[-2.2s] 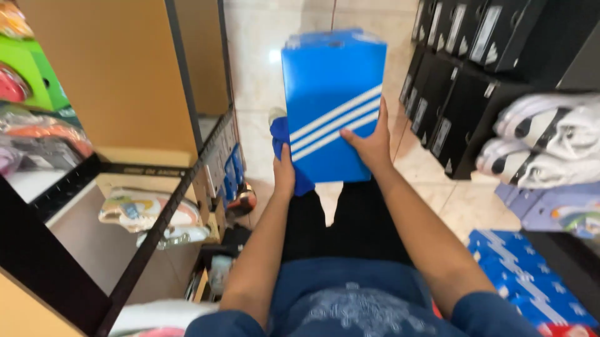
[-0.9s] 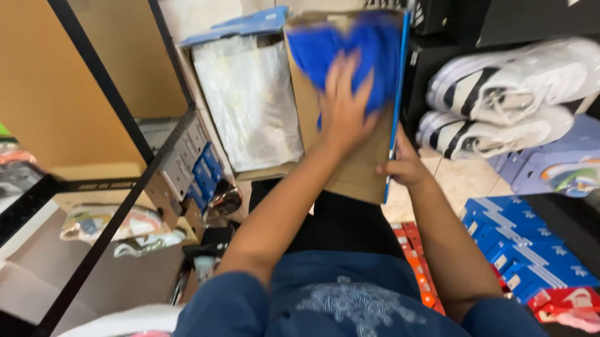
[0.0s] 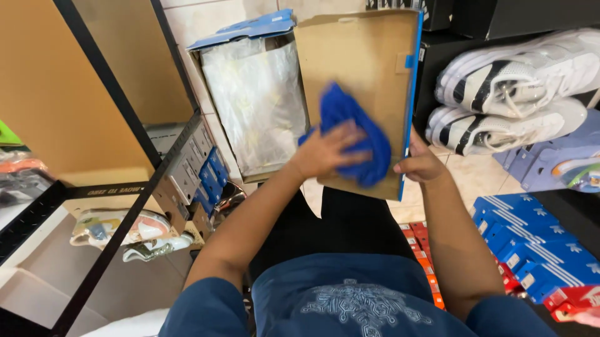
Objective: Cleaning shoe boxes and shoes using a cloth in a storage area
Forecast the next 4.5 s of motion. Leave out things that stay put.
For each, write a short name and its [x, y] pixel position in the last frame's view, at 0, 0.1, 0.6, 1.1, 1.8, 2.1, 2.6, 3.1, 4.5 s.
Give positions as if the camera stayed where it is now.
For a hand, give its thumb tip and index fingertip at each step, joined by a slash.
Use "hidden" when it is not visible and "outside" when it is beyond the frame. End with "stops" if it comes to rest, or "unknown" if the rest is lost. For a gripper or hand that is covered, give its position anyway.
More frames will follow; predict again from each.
blue cloth: [354, 136] [349, 85] [343, 157] [132, 129] [202, 115] [201, 195] outside outside [516, 221]
blue shoe box with white stripes: [305, 101] [303, 99] [304, 104] [244, 114] [270, 116] [303, 166] outside outside [546, 227]
left hand: [351, 164]/[370, 149] [361, 124]/[372, 100] [336, 191]/[354, 171] [94, 143]/[119, 131] [209, 89]/[190, 62] [214, 175]/[218, 147] outside/[341, 321] outside [530, 225]/[522, 203]
right hand: [396, 169]/[394, 115] [399, 169]/[394, 117] [389, 174]/[390, 118] [219, 177]/[232, 137] [314, 161]/[309, 149] [354, 196]/[351, 183] outside/[428, 320] outside [520, 240]/[512, 234]

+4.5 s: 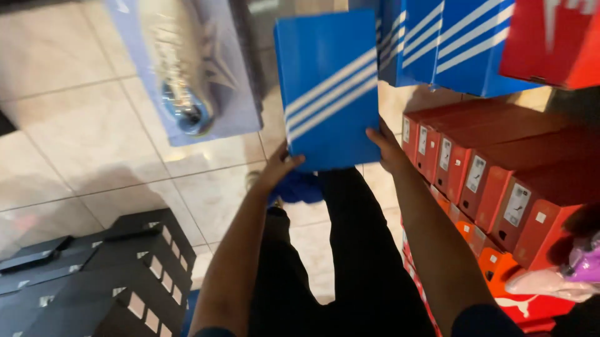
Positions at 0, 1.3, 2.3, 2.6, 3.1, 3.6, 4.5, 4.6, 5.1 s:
blue cloth: [298, 187] [314, 267] outside outside outside outside outside outside outside
blue shoe box with white stripes: [330, 91] [332, 39] stops
left hand: [307, 160]/[290, 136] [280, 249]/[287, 244] outside outside outside outside outside outside outside
right hand: [365, 132]/[373, 112] [315, 315]/[353, 242] outside outside outside outside outside outside outside

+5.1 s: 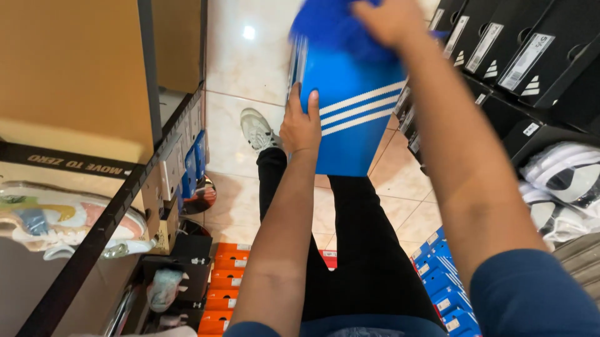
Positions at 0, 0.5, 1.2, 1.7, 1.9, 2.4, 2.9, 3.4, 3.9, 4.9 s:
blue cloth: [342, 26] [326, 40] [336, 70] [353, 79] [349, 114] [406, 61] [369, 142] [371, 147] [331, 177] [283, 155]
left hand: [315, 95]/[296, 85] [301, 95]/[294, 85] [297, 97]/[298, 86] [301, 95]/[299, 82] [306, 98]/[301, 84] [314, 90]/[301, 80] [318, 90]/[301, 81] [317, 88]/[300, 80] [318, 94]/[301, 84] [274, 143]/[266, 133]
right hand: [352, 9]/[374, 2] [330, 37]/[340, 26] [321, 104]/[337, 83] [325, 101]/[355, 76] [325, 139]/[338, 110] [413, 56]/[403, 51] [366, 140]/[372, 133] [374, 141]/[376, 140] [347, 167]/[323, 152] [353, 128]/[416, 103]

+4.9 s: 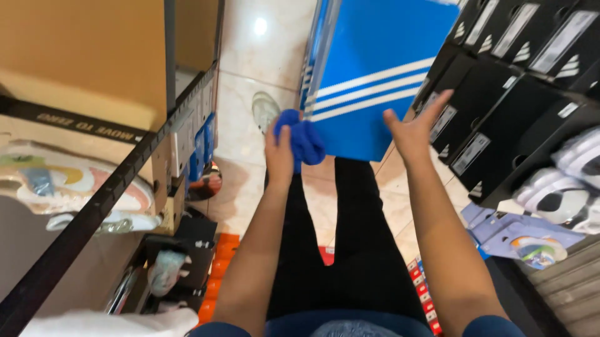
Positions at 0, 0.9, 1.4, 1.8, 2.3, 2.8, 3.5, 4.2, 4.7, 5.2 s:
blue cloth: [300, 139] [321, 110] [495, 126] [492, 145] [452, 123] [518, 105] [459, 137] [458, 111] [480, 100] [363, 174]
blue shoe box with white stripes: [373, 80] [387, 73] [430, 91] [416, 99] [421, 98] [423, 95] [403, 99] [416, 97] [420, 96] [429, 91]
left hand: [292, 125]/[283, 115] [318, 78]/[322, 70] [492, 125]/[500, 86] [501, 159]/[513, 133] [453, 122]/[462, 102] [523, 109]/[557, 86] [468, 145]/[486, 138] [461, 127]/[478, 103] [486, 102]/[500, 80] [366, 172]/[366, 153]
right hand: [374, 113]/[441, 89] [360, 114]/[418, 86] [485, 189]/[499, 133] [451, 193]/[494, 146] [458, 198]/[489, 146] [470, 194]/[498, 140] [450, 196]/[480, 151] [467, 195]/[495, 142] [460, 197]/[497, 151] [402, 179]/[448, 138]

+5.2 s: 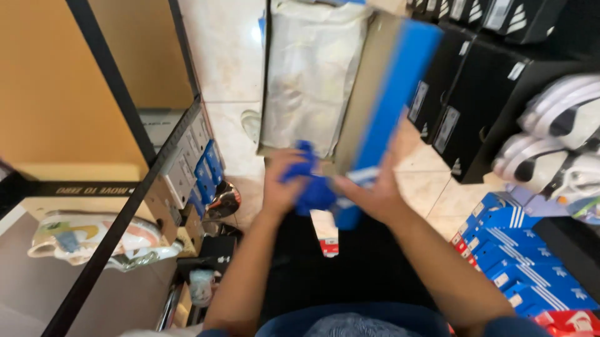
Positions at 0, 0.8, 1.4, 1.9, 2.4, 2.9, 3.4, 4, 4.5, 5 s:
blue cloth: [309, 183] [222, 160] [249, 160] [220, 314] outside outside outside [527, 279] [504, 234] [494, 228]
blue shoe box with white stripes: [342, 94] [311, 92] [343, 126] [349, 239] outside outside outside [551, 286] [523, 247] [511, 240]
left hand: [312, 180]/[309, 161] [224, 132]/[220, 133] [278, 143]/[270, 115] [267, 300]/[257, 232] outside/[341, 307] outside outside [538, 288]/[525, 262] [516, 239]/[513, 219] [505, 233]/[505, 213]
right hand: [337, 182]/[375, 132] [284, 142]/[270, 115] [395, 128]/[403, 120] [433, 243]/[443, 205] outside outside outside [520, 308]/[504, 292] [506, 259]/[504, 253] [505, 254]/[490, 237]

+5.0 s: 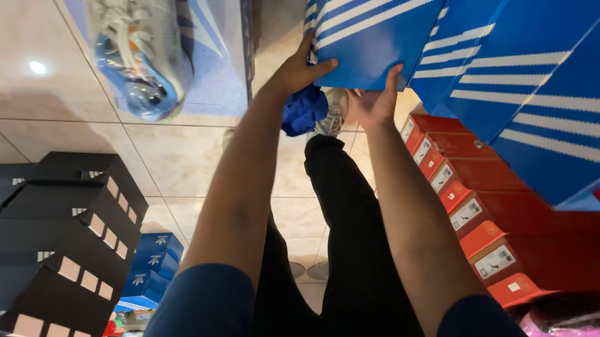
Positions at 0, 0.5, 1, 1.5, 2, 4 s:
blue cloth: [304, 110] [262, 284] outside outside outside [98, 318]
blue shoe box with white stripes: [373, 37] outside outside outside outside hidden
blue shoe box with white stripes: [119, 291] [119, 291] [119, 291] [119, 291] [119, 291] [132, 296]
left hand: [336, 66]/[312, 30] [270, 238]/[273, 207] outside outside outside [135, 312]/[139, 308]
right hand: [404, 70]/[382, 59] [350, 254]/[370, 224] outside outside outside [111, 312]/[99, 317]

